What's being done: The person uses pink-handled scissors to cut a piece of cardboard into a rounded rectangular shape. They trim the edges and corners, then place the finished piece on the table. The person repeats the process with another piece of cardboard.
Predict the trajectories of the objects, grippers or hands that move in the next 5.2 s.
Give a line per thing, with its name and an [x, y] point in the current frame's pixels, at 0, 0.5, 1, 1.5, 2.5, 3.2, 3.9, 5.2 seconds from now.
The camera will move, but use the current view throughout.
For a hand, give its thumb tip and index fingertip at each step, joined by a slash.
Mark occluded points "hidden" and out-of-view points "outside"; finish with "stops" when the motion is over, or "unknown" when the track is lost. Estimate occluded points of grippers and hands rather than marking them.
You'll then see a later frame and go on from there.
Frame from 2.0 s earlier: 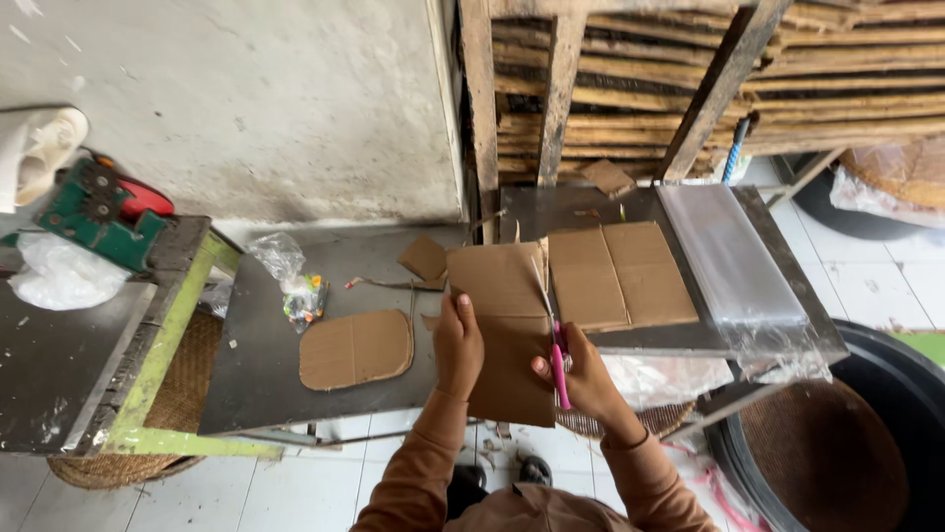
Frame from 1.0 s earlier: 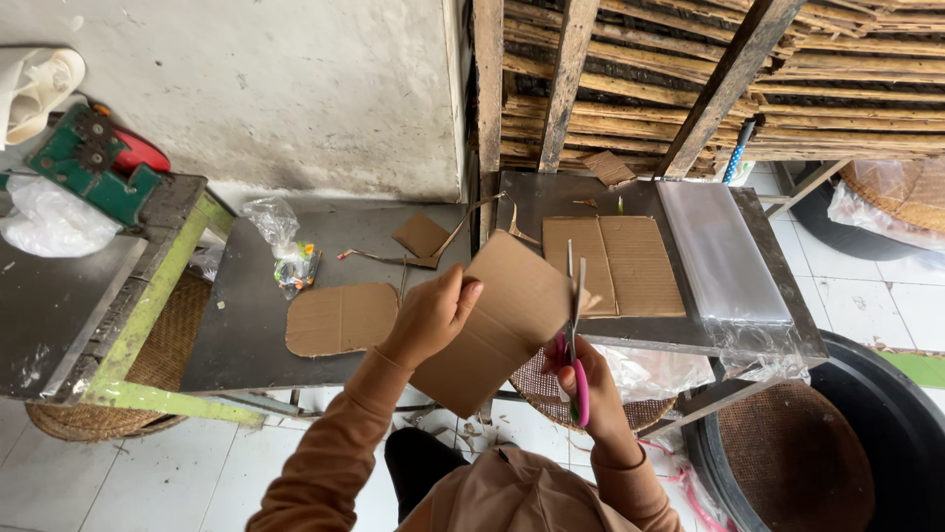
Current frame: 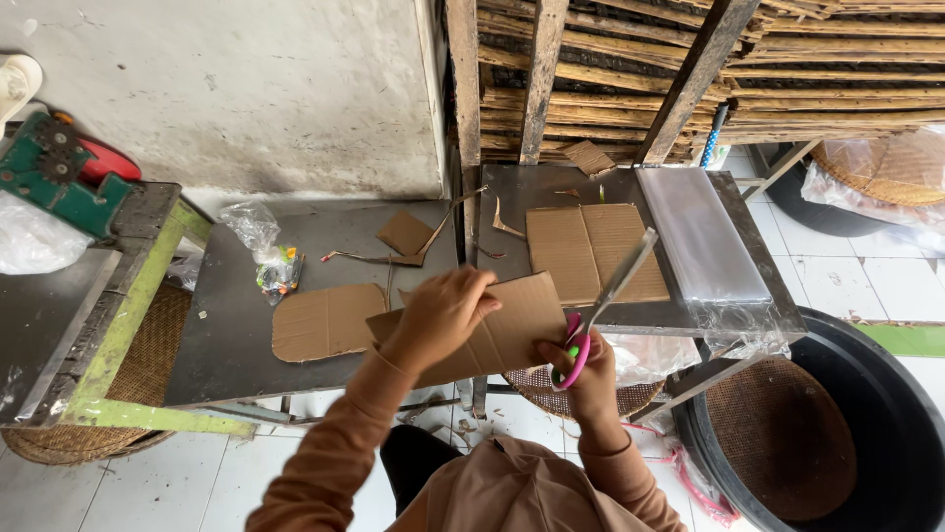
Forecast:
pink-handled scissors: [586, 322] [601, 324] [540, 358] [540, 360] [554, 344] [528, 346] [536, 335] [529, 356]
long brown cardboard piece: [472, 328] [473, 319] [431, 290] [428, 296] [439, 296] [423, 267] [438, 296] [438, 330]
left hand: [501, 306]/[477, 296] [536, 358]/[533, 358] [488, 317]/[490, 309] [485, 327]/[490, 326] [490, 347]/[494, 342] [447, 337]/[447, 291] [409, 304]/[415, 291] [412, 301]/[410, 273]
right hand: [550, 347]/[558, 333] [560, 340]/[563, 336] [523, 388]/[520, 360] [518, 390]/[526, 361] [545, 378]/[532, 362] [515, 376]/[515, 372] [523, 381]/[519, 342] [515, 389]/[515, 376]

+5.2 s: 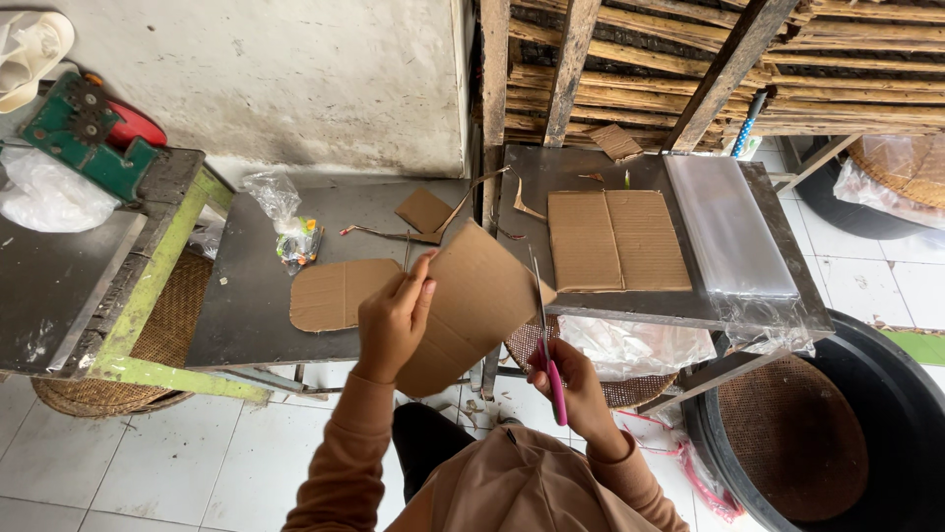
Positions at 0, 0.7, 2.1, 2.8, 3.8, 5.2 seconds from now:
pink-handled scissors: [546, 343] [538, 344] [566, 323] [549, 337] [573, 346] [517, 344]
long brown cardboard piece: [458, 310] [443, 308] [450, 298] [444, 294] [466, 308] [389, 259]
left hand: [433, 279]/[433, 250] [444, 274]/[453, 243] [492, 326]/[498, 320] [492, 323]/[497, 316] [501, 356]/[503, 353] [386, 287]/[378, 284]
right hand: [531, 375]/[531, 362] [520, 379]/[523, 368] [545, 352]/[543, 338] [529, 370]/[529, 363] [556, 382]/[545, 367] [502, 383]/[504, 373]

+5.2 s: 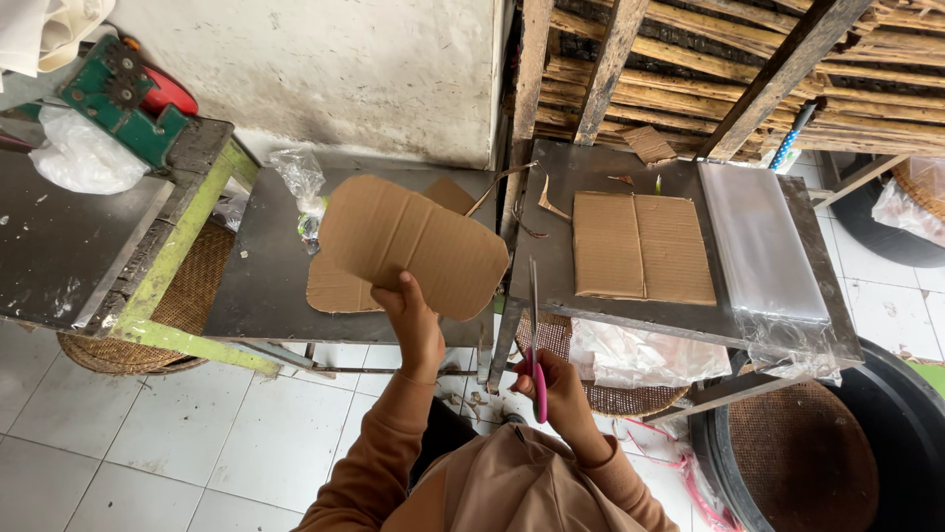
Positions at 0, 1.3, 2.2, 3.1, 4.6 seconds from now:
pink-handled scissors: [534, 343] [560, 339] [548, 342] [526, 353] [570, 335]
long brown cardboard piece: [412, 247] [466, 262] [475, 254] [460, 287] [471, 280]
left hand: [408, 275]/[400, 271] [487, 307]/[444, 279] [476, 302]/[446, 259] [495, 309]/[493, 303] [501, 322]/[500, 320]
right hand: [517, 380]/[519, 370] [539, 362]/[538, 361] [532, 369]/[528, 367] [511, 385]/[516, 345] [547, 359]/[547, 357]

